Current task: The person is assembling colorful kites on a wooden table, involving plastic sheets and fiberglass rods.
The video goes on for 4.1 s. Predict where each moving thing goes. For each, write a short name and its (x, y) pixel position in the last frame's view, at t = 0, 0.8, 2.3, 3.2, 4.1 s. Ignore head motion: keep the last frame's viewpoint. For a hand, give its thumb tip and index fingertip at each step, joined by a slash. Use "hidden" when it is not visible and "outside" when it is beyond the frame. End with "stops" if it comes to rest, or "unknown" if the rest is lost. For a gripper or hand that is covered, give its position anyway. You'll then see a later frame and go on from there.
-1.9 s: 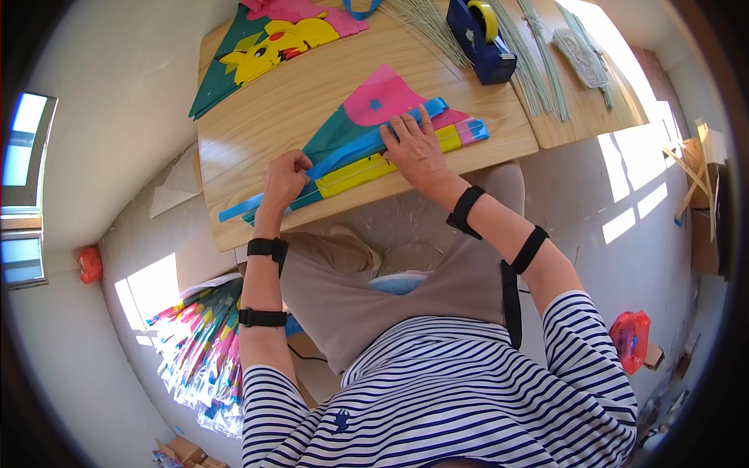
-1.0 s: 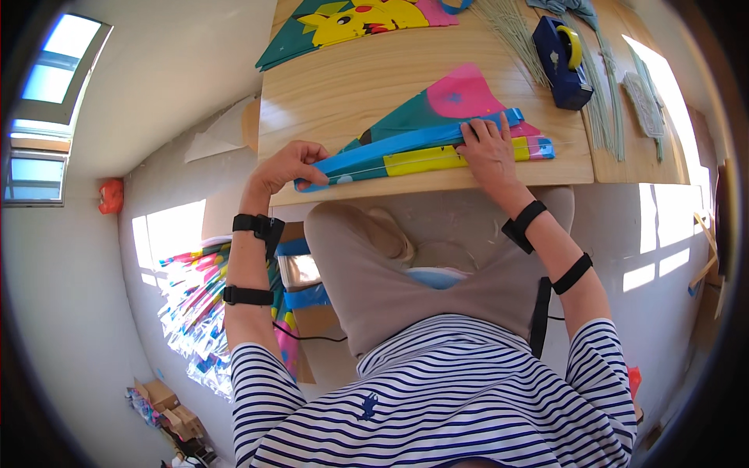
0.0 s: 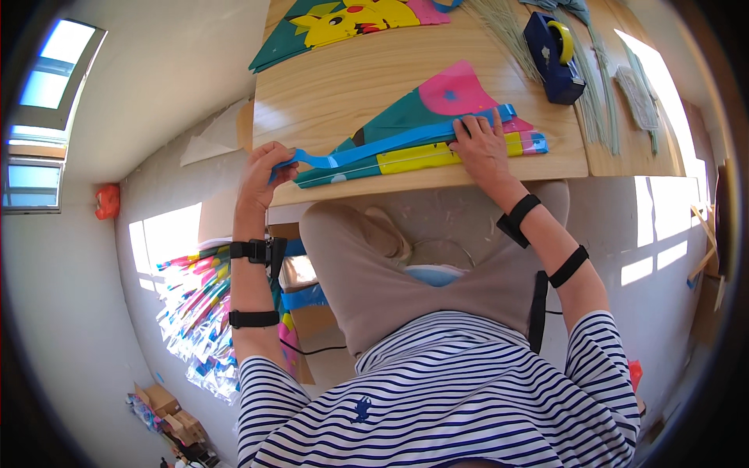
left hand: (290, 150)/(288, 156) (421, 128)/(408, 133) unknown
right hand: (454, 145)/(459, 124) (448, 146)/(455, 128) (454, 145)/(459, 125) (445, 168)/(449, 133) unknown

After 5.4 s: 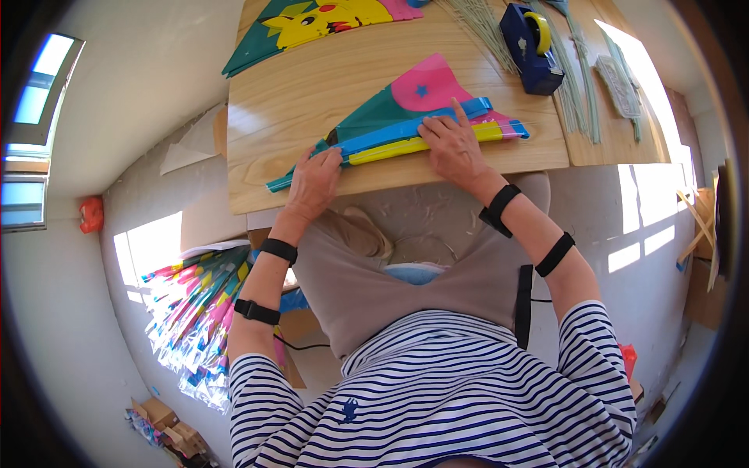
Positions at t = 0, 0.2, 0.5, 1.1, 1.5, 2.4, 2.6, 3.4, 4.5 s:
teal, yellow and pink kite with blue tail: (393, 131) (393, 130) (393, 126) (389, 125) (389, 124) (401, 131) (398, 141) (391, 141) (415, 135)
left hand: (336, 169)/(341, 155) (337, 170)/(341, 155) (332, 154)/(334, 147) (335, 148)/(334, 139) (334, 147)/(331, 139) (390, 179)/(392, 142) (396, 189)/(399, 148) (321, 196)/(298, 157) (394, 181)/(397, 148)
right hand: (432, 143)/(425, 130) (432, 138)/(425, 133) (432, 136)/(427, 132) (422, 122)/(428, 113) (422, 123)/(426, 111) (473, 124)/(477, 119) (473, 137)/(478, 119) (416, 195)/(413, 139) (491, 178)/(511, 127)

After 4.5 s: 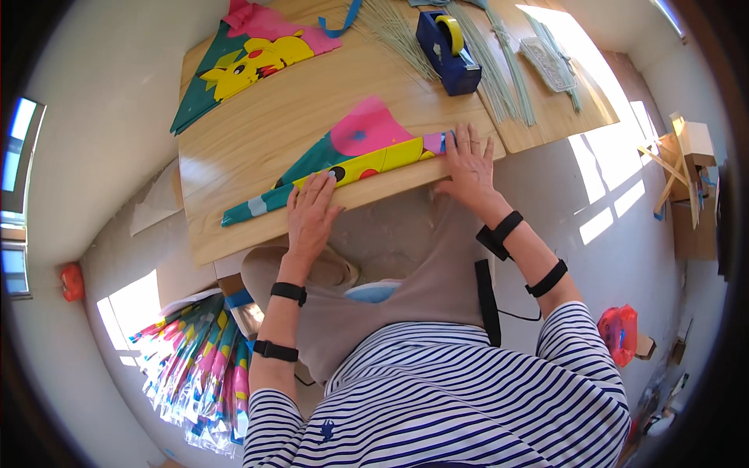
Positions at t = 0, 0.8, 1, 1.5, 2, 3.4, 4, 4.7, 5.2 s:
teal, yellow and pink kite with blue tail: (349, 161) (335, 159) (333, 156) (334, 153) (334, 161) (330, 174) stops
left hand: (338, 209)/(333, 177) (303, 185)/(303, 176) (301, 172)/(299, 168) (310, 171)/(309, 163) (316, 185)/(311, 173) (355, 200)/(355, 178) stops
right hand: (431, 186)/(440, 133) (385, 157)/(385, 148) (383, 142)/(390, 134) (378, 137)/(381, 118) (386, 150)/(381, 144) (397, 168)/(391, 159) (396, 146)/(389, 142) (385, 149)/(380, 148) (392, 177)/(388, 173)

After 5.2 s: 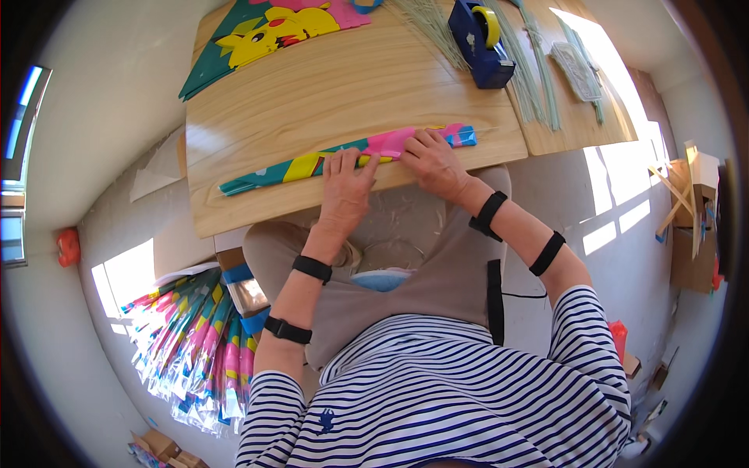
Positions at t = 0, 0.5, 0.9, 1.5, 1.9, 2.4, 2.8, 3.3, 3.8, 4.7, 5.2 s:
teal, yellow and pink kite with blue tail: (351, 153) (346, 154) (314, 128) (245, 156) (272, 160) (295, 163) (306, 169) (296, 175) (169, 329) (319, 123) (306, 98)
clear plastic sleeve: hidden hidden hidden hidden hidden hidden (249, 288) (244, 296) (200, 280) (274, 224) (277, 109)
left hand: (370, 182)/(378, 157) (368, 179)/(377, 157) (356, 183)/(344, 165) (271, 160)/(262, 149) (307, 182)/(301, 171) (255, 270)/(247, 264) (249, 297)/(241, 296) (232, 303)/(228, 296) (186, 305)/(190, 287) (217, 209)/(230, 187) (181, 58)/(180, 43)
right hand: (412, 163)/(408, 159) (401, 150)/(400, 132) (375, 157)/(377, 145) (375, 218)/(373, 213) (338, 197)/(333, 185) (335, 198)/(331, 192) (351, 204)/(351, 197) (342, 211)/(340, 205) (230, 295)/(219, 287) (413, 231)/(388, 213) (388, 169)/(380, 162)

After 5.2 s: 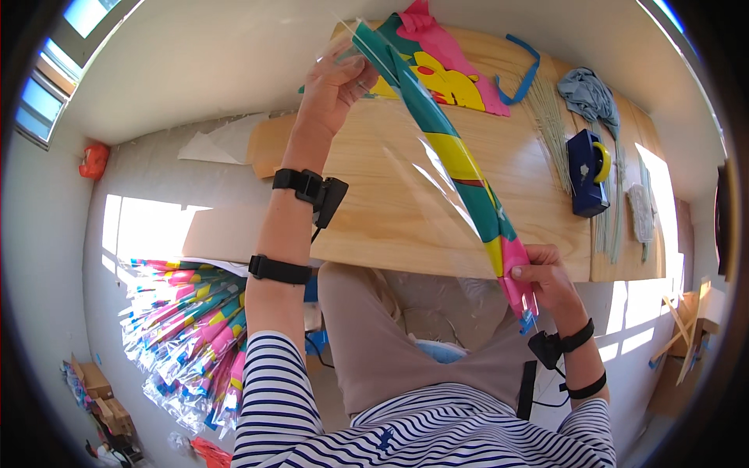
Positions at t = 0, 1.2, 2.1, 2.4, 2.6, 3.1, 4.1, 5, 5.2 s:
teal, yellow and pink kite with blue tail: (462, 175) (518, 295) (532, 320) (532, 327) (527, 330) (519, 326) (512, 326) (492, 273) (485, 280)
clear plastic sleeve: (427, 170) (402, 184) (411, 180) (411, 176) (409, 175) (413, 174) (420, 184) (460, 233) (459, 248)
left hand: (355, 62)/(352, 43) (448, 231)/(445, 225) (444, 220)/(441, 216) (437, 216)/(431, 212) (438, 215)/(429, 210) (444, 214)/(440, 213) (460, 260)/(464, 230) (498, 334)/(509, 319) (485, 308)/(489, 296)
right hand: (512, 271)/(504, 261) (567, 359)/(563, 350) (567, 383)/(569, 383) (570, 387)/(572, 387) (568, 388)/(571, 388) (558, 384)/(559, 382) (549, 383)/(549, 381) (515, 316)/(517, 307) (509, 328)/(512, 317)

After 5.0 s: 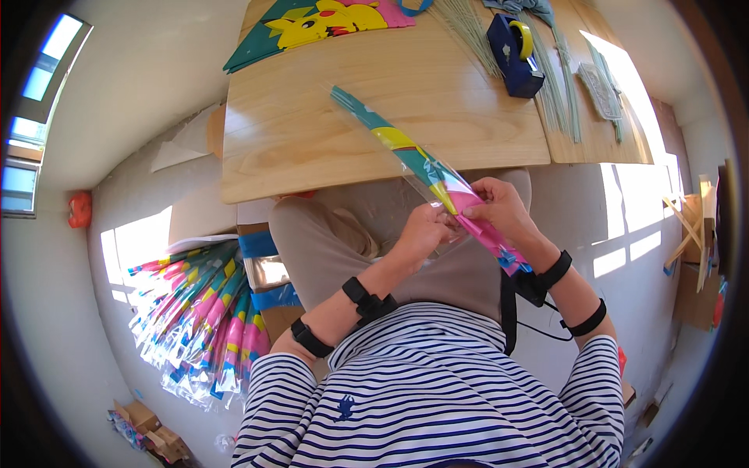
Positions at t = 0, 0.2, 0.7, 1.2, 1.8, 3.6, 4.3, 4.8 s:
teal, yellow and pink kite with blue tail: (427, 170) (421, 178) (374, 113) (389, 125) (368, 103) outside (398, 111) (327, 110)
clear plastic sleeve: (380, 138) (379, 150) (347, 90) (370, 114) (353, 97) outside (398, 114) (330, 119)
left hand: (454, 234)/(463, 216) (424, 205)/(430, 193) (361, 91)/(365, 80) (399, 132)/(407, 131) (371, 105)/(389, 99) (287, 102)/(407, 65) (336, 53)/(401, 59) (268, 52)/(343, 14)
right hand: (467, 211)/(469, 202) (463, 225)/(464, 212) (467, 227)/(459, 217) (449, 199)/(449, 213) (467, 193)/(463, 183) unknown

